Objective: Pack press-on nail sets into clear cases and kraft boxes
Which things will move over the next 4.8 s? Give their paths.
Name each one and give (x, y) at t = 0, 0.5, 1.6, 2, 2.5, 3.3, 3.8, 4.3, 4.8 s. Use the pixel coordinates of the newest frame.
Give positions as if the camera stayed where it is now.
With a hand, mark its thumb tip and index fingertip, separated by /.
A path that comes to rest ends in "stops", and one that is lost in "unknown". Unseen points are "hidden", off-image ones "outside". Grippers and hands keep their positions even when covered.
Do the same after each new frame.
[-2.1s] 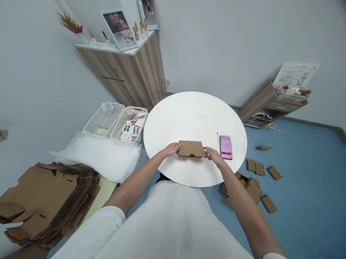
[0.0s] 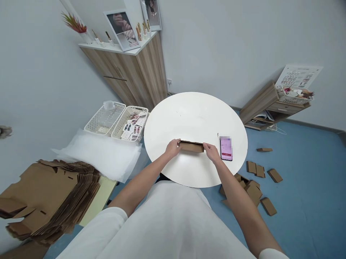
small kraft cardboard box: (191, 147) (192, 148) (188, 156) (186, 159) (183, 159) (187, 158) (249, 185) (301, 215) (291, 204)
left hand: (181, 147)/(181, 141) (181, 143)/(182, 147) (179, 159)/(175, 150) (178, 163)/(178, 154) (172, 160)/(170, 152) (178, 163)/(178, 151) (240, 186)/(239, 170) (283, 211)/(279, 197) (252, 188)/(249, 179)
right hand: (204, 144)/(202, 149) (204, 145)/(201, 145) (199, 163)/(201, 156) (195, 168)/(196, 160) (193, 166)/(199, 161) (198, 167)/(201, 161) (259, 202)/(261, 198) unknown

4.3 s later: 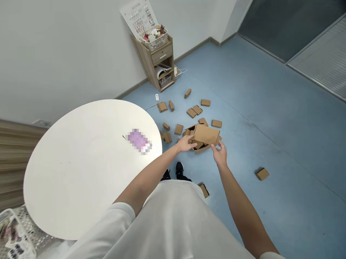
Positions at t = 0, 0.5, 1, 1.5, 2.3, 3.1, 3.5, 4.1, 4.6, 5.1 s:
small kraft cardboard box: (206, 135) (199, 133) hidden hidden hidden hidden hidden hidden hidden hidden
white card of pink press-on nails: hidden hidden hidden hidden hidden (34, 240) (33, 240) outside (45, 233) (66, 218)
left hand: (196, 146)/(193, 135) (171, 155)/(169, 147) (122, 193)/(120, 185) outside/(69, 253) outside (33, 247)/(30, 240) (32, 247)/(30, 240) outside/(8, 258) (43, 243)/(50, 240) (61, 231)/(67, 224)

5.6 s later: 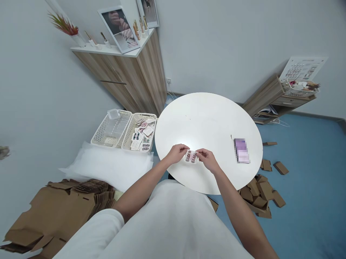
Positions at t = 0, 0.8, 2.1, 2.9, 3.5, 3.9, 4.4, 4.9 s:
white card of pink press-on nails: (191, 156) (192, 157) (166, 149) (165, 147) (165, 143) stops
left hand: (187, 150)/(190, 150) (189, 165)/(190, 149) (164, 155)/(162, 146) (163, 154)/(162, 145) (163, 149)/(162, 141) (163, 150)/(162, 141) (162, 155)/(159, 146) (149, 177)/(148, 171)
right hand: (197, 153)/(196, 153) (199, 162)/(199, 159) (170, 154)/(170, 144) (165, 155)/(171, 145) (166, 152)/(172, 141) (165, 152)/(171, 141) (169, 158)/(173, 147) (165, 165)/(166, 160)

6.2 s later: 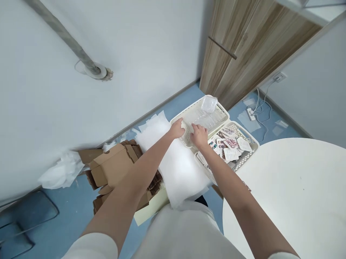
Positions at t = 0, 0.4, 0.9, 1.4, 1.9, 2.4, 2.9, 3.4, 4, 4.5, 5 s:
clear hinged plastic case: (187, 129) (187, 127) (189, 134) (219, 206) outside outside outside outside outside outside outside
left hand: (183, 131)/(183, 118) (184, 129)/(185, 118) (184, 135)/(182, 123) (212, 213)/(210, 203) outside outside outside outside outside outside outside
right hand: (193, 133)/(192, 125) (191, 129)/(189, 128) (195, 136)/(197, 129) (233, 219)/(232, 202) outside outside outside outside outside outside outside

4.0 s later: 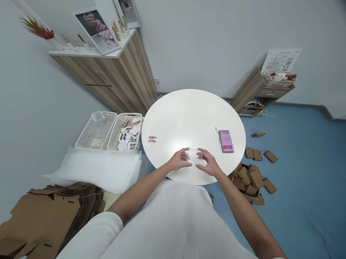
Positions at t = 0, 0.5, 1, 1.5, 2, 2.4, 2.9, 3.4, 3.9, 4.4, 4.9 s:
left hand: (192, 166)/(191, 149) (196, 168)/(194, 153) (198, 169)/(196, 155) (194, 170)/(190, 154) (191, 166)/(187, 154) (188, 167)/(188, 159) (189, 170)/(187, 157) (178, 168)/(178, 160) (147, 146)/(148, 140) (149, 144)/(152, 138) (148, 145)/(152, 138)
right hand: (197, 166)/(197, 155) (201, 167)/(201, 157) (204, 167)/(203, 158) (200, 148)/(196, 150) (198, 164)/(195, 158) (197, 162)/(195, 157) (197, 165)/(197, 157) (197, 162)/(202, 155) (163, 149)/(163, 142) (157, 145)/(157, 136) (157, 145)/(156, 136)

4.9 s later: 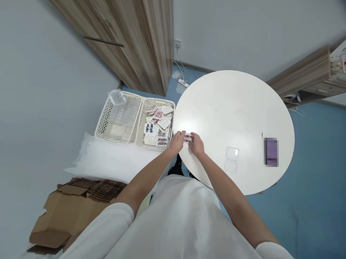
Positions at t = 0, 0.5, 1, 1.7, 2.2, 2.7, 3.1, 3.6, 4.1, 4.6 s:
white card of pink press-on nails: (188, 138) (197, 146) (230, 163) (231, 166) (231, 166) (229, 168) (232, 170) (239, 169) (240, 170) (242, 170)
clear hinged plastic case: (231, 160) (231, 160) (231, 160) (231, 160) (232, 162) (230, 163) (233, 166) (241, 164) (242, 168) (243, 169)
left hand: (181, 142)/(186, 135) (192, 152)/(193, 138) (224, 169)/(225, 156) (225, 172)/(227, 160) (225, 173)/(226, 159) (224, 170)/(222, 161) (227, 171)/(223, 163) (234, 171)/(229, 161) (234, 169)/(230, 161) (236, 171)/(232, 166)
right hand: (191, 144)/(191, 133) (200, 152)/(202, 139) (231, 170)/(233, 157) (233, 172)/(233, 160) (233, 174)/(234, 161) (234, 171)/(232, 163) (241, 169)/(237, 166) (248, 162)/(241, 155) (258, 161)/(243, 159) (248, 169)/(245, 159)

